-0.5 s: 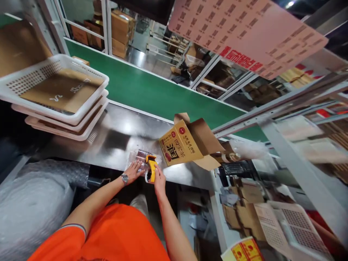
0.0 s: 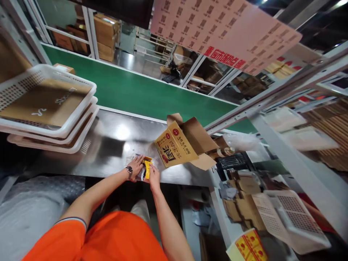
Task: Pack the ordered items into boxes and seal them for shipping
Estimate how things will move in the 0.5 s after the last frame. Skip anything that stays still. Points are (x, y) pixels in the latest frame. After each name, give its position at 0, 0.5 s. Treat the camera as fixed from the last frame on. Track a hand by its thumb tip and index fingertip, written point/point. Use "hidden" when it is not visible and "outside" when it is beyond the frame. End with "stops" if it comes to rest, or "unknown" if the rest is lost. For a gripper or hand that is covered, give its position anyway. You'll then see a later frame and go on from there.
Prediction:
yellow tape dispenser: (146, 170) (154, 182)
right hand: (150, 164)/(147, 164) (152, 182)/(156, 178)

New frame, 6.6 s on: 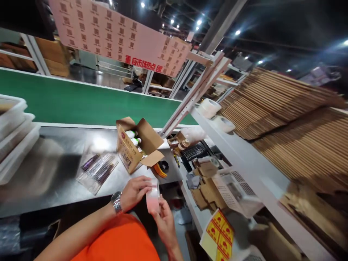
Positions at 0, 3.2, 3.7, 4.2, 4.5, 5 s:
yellow tape dispenser: (160, 169) (166, 183) (149, 189) (154, 188) (152, 190) hidden
clear tape roll: (153, 197) (147, 189) (138, 191) (140, 195) (137, 197) hidden
left hand: (152, 188)/(155, 186) (135, 185)/(131, 182) (141, 170)/(143, 160) (156, 171)/(162, 158) (158, 163)/(158, 152) (177, 180)/(179, 168)

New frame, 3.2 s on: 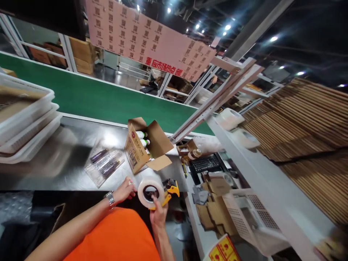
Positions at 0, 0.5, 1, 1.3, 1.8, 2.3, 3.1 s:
yellow tape dispenser: (170, 191) (152, 194) (157, 194) (154, 195) hidden hidden (179, 181)
clear tape roll: (150, 193) (140, 193) (141, 198) (139, 199) hidden hidden (184, 181)
left hand: (138, 186)/(134, 183) (147, 173)/(150, 163) (162, 176)/(170, 164) (166, 168)/(167, 157) (184, 191)/(187, 179) (184, 179)/(180, 172) (169, 194)/(165, 186)
right hand: (154, 196)/(158, 191) (143, 200)/(148, 194) (146, 199)/(149, 193) (144, 203)/(146, 196) (154, 206)/(158, 200) unknown

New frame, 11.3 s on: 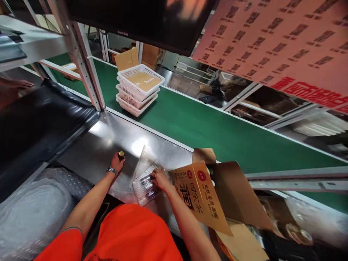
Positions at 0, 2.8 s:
small dark bottle with gold cap: (148, 179) (129, 147)
right hand: (152, 181)/(150, 174) (129, 146)/(128, 142)

